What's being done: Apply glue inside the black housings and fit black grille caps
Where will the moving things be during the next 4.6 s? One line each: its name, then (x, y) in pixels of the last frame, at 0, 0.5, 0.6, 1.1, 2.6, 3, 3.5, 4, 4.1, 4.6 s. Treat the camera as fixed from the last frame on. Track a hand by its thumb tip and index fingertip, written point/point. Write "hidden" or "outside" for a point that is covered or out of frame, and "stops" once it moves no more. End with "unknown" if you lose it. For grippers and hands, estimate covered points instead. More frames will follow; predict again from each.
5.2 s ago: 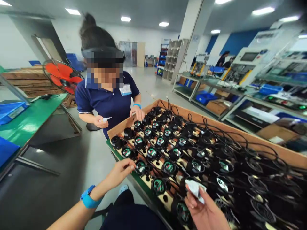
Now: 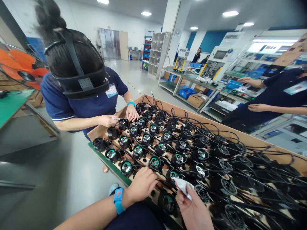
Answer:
white glue tube: (184, 187) (182, 185) (183, 185) (183, 185) (195, 183) (222, 192) (237, 164) (214, 150) (213, 150) (210, 148)
left hand: (156, 181)/(156, 181) (156, 182)/(156, 181) (156, 182)/(156, 181) (156, 182)/(156, 182) (156, 183)/(158, 180) (172, 166)/(175, 165) (194, 150)/(193, 152) (193, 149)/(189, 151) stops
right hand: (186, 184)/(184, 184) (185, 184)/(180, 182) (184, 184)/(180, 183) (185, 183)/(181, 183) (198, 181)/(195, 181) (229, 191)/(222, 188) (240, 162)/(232, 162) (216, 149)/(213, 148) (214, 149)/(211, 147) (211, 148)/(208, 147)

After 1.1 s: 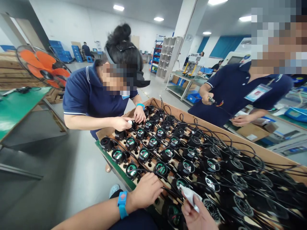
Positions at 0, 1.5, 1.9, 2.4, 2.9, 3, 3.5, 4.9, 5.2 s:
white glue tube: (191, 197) (205, 197) (237, 212) (255, 182) (228, 163) (227, 163) (224, 160) (226, 162) (226, 159)
left hand: (162, 190)/(161, 189) (161, 190)/(163, 187) (180, 175)/(183, 174) (205, 160)/(203, 162) (203, 159)/(199, 161) (203, 159)/(199, 161) (203, 159)/(199, 161) stops
right hand: (194, 196)/(188, 194) (209, 195)/(205, 195) (246, 212)/(237, 207) (260, 181)/(250, 179) (230, 163)/(226, 160) (228, 161)/(224, 159) (225, 160)/(221, 158) stops

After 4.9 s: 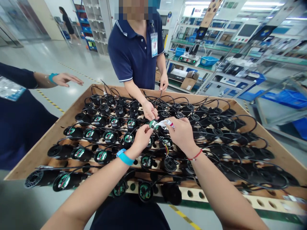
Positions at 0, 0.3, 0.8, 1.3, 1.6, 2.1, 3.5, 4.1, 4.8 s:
white glue tube: (166, 124) (166, 122) (169, 125) (166, 127) (174, 123) (184, 117) (141, 182) (141, 182) (129, 187)
left hand: (152, 130)/(150, 133) (152, 130)/(150, 133) (153, 131)/(153, 131) (152, 131)/(152, 132) (152, 131)/(153, 130) (147, 135)/(147, 130) (128, 181)/(126, 179) (124, 182)/(126, 184) (124, 181)/(128, 182)
right hand: (167, 123)/(165, 123) (166, 121)/(164, 121) (169, 124)/(167, 123) (167, 126)/(164, 126) (174, 122)/(173, 122) (187, 117)/(184, 116) (142, 178)/(140, 178) (140, 179)/(139, 179) (130, 186)/(126, 187)

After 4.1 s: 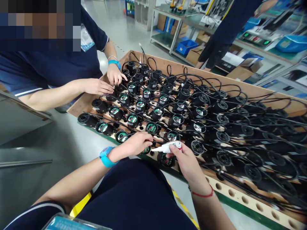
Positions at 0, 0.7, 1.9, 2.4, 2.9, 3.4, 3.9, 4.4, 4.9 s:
white glue tube: (169, 148) (156, 147) (152, 148) (152, 149) (159, 149) (151, 152) (146, 152) (154, 147) (165, 144)
left hand: (151, 143)/(152, 145) (151, 143)/(154, 144) (150, 142)/(152, 144) (150, 142)/(152, 145) (151, 141)/(153, 143) (135, 149)/(138, 147) (133, 152)/(135, 150) (132, 153)/(134, 151) (133, 150)/(136, 150)
right hand: (170, 144)/(167, 145) (157, 147)/(153, 147) (156, 147)/(151, 147) (154, 148)/(150, 147) (161, 149)/(157, 146) (153, 151)/(149, 150) (151, 150)/(145, 150) (156, 148)/(152, 146) (166, 141)/(164, 142)

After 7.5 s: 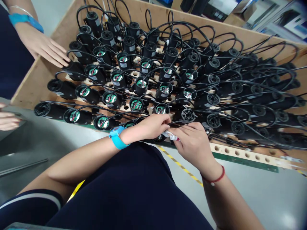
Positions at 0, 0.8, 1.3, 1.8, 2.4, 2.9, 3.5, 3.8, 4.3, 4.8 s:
white glue tube: (171, 135) (166, 141) (163, 142) (182, 136) (185, 136) (179, 137) (175, 137) (183, 136) (177, 139) (123, 157)
left hand: (167, 126)/(169, 128) (167, 125)/(168, 125) (167, 124)/(169, 125) (168, 124)/(169, 124) (155, 121)/(156, 123) (137, 128)/(138, 129) (134, 131)/(136, 132) (132, 132)/(134, 133) (142, 143)/(145, 137) (123, 170)/(132, 159)
right hand: (176, 133)/(169, 134) (171, 140)/(164, 140) (169, 139)/(163, 140) (182, 134)/(180, 133) (187, 133)/(182, 134) (178, 134)/(177, 135) (176, 138)/(173, 134) (182, 134)/(180, 131) (175, 136)/(170, 134) (119, 155)/(129, 163)

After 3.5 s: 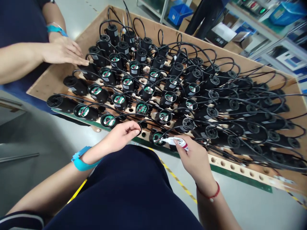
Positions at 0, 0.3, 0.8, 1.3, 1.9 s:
white glue tube: (176, 142) (183, 142) (179, 143) (128, 153) (76, 223)
left hand: (139, 131)/(140, 133) (137, 132)/(138, 133) (146, 143)/(149, 138) (131, 162)/(137, 156) (78, 226)/(86, 217)
right hand: (177, 142)/(174, 139) (183, 139)/(181, 137) (178, 140)/(173, 138) (126, 150)/(132, 160) (106, 204)/(112, 195)

